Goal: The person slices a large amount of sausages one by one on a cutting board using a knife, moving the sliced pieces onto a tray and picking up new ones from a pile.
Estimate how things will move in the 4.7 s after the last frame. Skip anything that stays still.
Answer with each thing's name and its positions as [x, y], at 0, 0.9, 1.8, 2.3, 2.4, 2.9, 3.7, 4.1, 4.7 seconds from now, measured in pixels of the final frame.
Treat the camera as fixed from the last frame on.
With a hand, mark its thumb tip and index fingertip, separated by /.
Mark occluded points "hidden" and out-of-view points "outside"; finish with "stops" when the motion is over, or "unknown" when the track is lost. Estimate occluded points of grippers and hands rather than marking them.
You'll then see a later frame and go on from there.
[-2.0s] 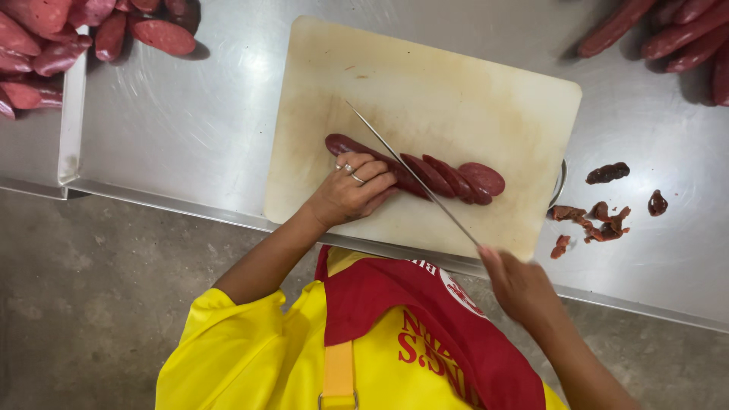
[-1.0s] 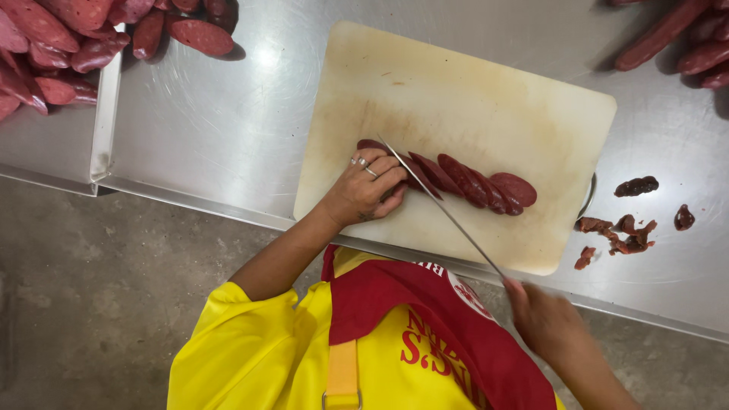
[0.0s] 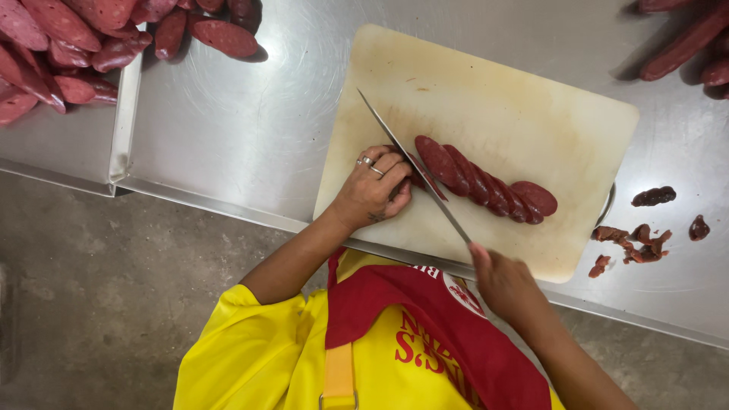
long kitchen knife with wooden handle: [433, 194] [549, 228] [246, 30] [385, 146] [395, 155] [557, 193] [609, 211] [544, 202] [488, 217]
red sausage: [469, 180] [471, 167] outside hidden hidden hidden hidden hidden hidden
red sausage: hidden hidden hidden hidden hidden hidden outside [404, 188] [397, 169]
left hand: [405, 183]/[410, 170] [430, 122]/[427, 111] outside outside outside outside [548, 37]/outside [417, 204]/[423, 189] [417, 202]/[437, 167]
right hand: [476, 248]/[479, 267] [570, 266]/[539, 304] [313, 73]/[322, 139] [407, 190]/[384, 223] [420, 214]/[395, 241] [544, 254]/[498, 258] [568, 276]/[514, 267] [518, 279]/[477, 277] [493, 287]/[465, 297]

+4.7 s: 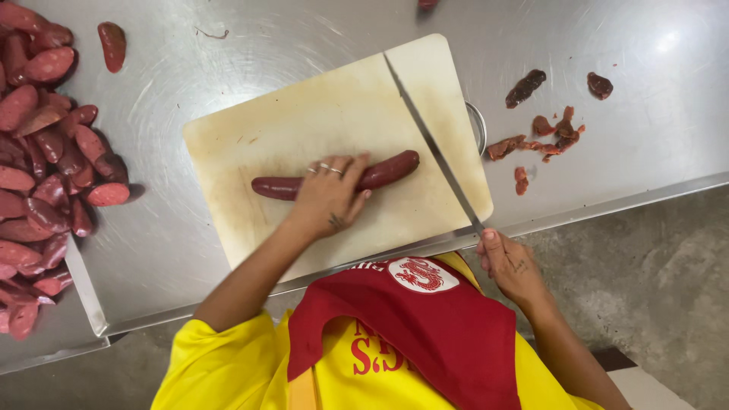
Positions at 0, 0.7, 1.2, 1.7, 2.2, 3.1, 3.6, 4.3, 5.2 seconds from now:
long kitchen knife with wooden handle: [448, 171] [415, 197] [414, 182] [497, 233] [453, 211] [508, 228] [365, 178] [337, 169] [389, 187]
red sausage: [336, 182] [336, 194] [333, 195] [336, 190] [331, 190] [312, 197] [312, 195] [312, 189] [323, 184]
left hand: [371, 197]/[367, 160] [398, 183]/[378, 165] [397, 184]/[378, 169] [404, 193]/[395, 164] [345, 206]/[321, 179] [371, 203]/[367, 202] [369, 203]/[357, 199] [354, 200]/[344, 195] [331, 197]/[319, 193]
right hand: [489, 227]/[479, 252] [445, 251]/[460, 261] [445, 234]/[443, 250] [511, 277]/[491, 312] [497, 255]/[503, 272] [579, 251]/[603, 262] [435, 199]/[453, 208] [402, 188]/[424, 201] [454, 212]/[457, 202]

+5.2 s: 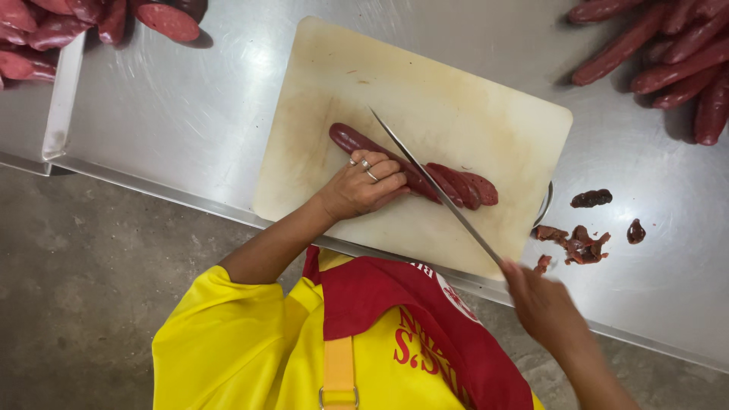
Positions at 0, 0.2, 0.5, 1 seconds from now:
long kitchen knife with wooden handle: [453, 210] [487, 254] [391, 146] [445, 216]
right hand: [507, 273]/[506, 262] [533, 302]/[535, 311] [436, 200]/[441, 223] [489, 275]/[486, 270]

